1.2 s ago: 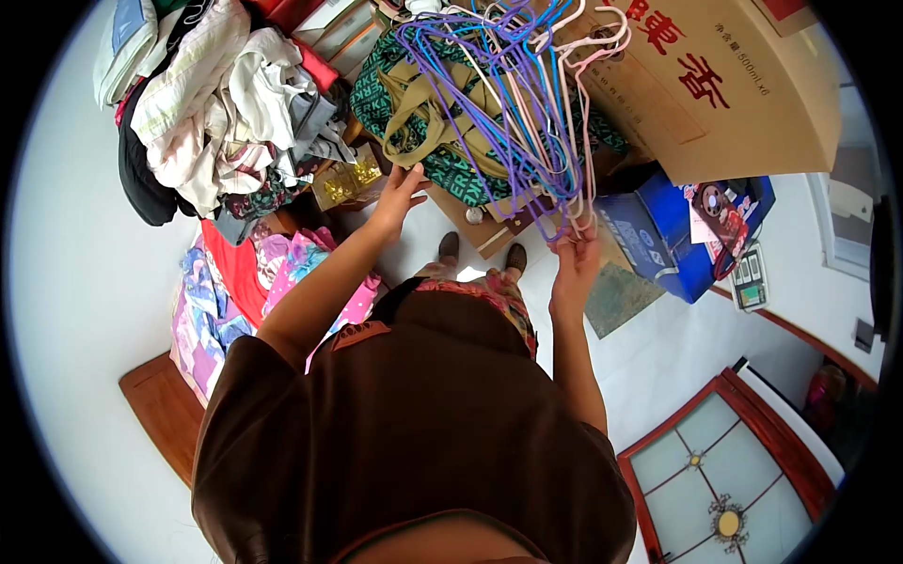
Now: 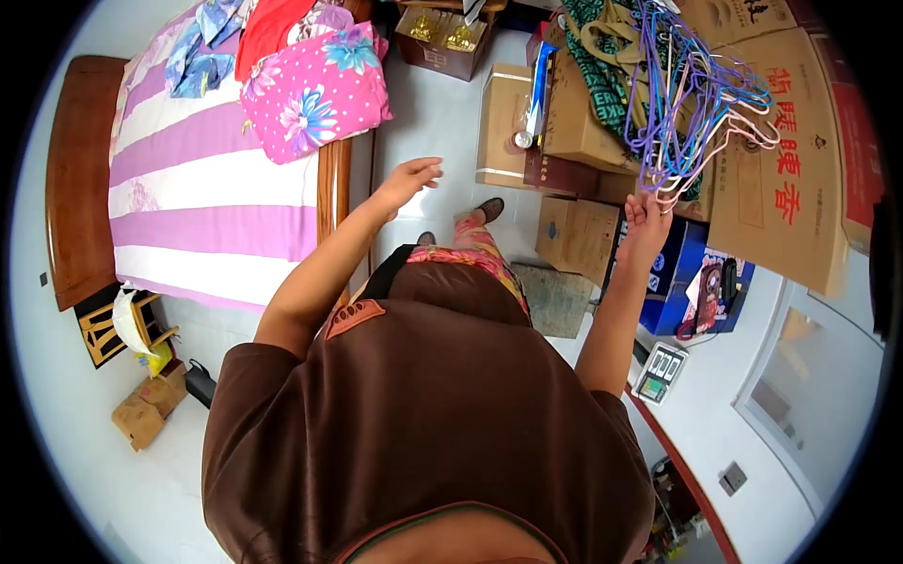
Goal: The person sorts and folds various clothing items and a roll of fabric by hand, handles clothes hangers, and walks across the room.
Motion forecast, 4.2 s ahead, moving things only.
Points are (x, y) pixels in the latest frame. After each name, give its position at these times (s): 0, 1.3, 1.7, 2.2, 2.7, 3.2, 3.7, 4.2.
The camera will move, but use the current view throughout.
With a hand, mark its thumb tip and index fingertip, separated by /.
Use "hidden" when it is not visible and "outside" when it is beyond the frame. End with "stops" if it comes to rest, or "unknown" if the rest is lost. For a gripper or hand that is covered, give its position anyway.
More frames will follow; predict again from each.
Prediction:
bunch of purple, blue and pink clothes hangers: (686, 99) (649, 206) hidden hidden hidden hidden hidden hidden
left hand: (438, 167)/(440, 163) (370, 375)/(373, 370) (375, 426)/(376, 421) (337, 465)/(340, 459) (304, 464)/(308, 459) (267, 461)/(271, 457) (192, 452)/(193, 449) (173, 438)/(176, 435)
right hand: (652, 198)/(660, 193) (394, 283)/(390, 274) (314, 379)/(314, 375) (283, 441)/(283, 435) (231, 436)/(233, 433) (199, 440)/(201, 438) (169, 419)/(171, 417) (140, 412)/(142, 410)

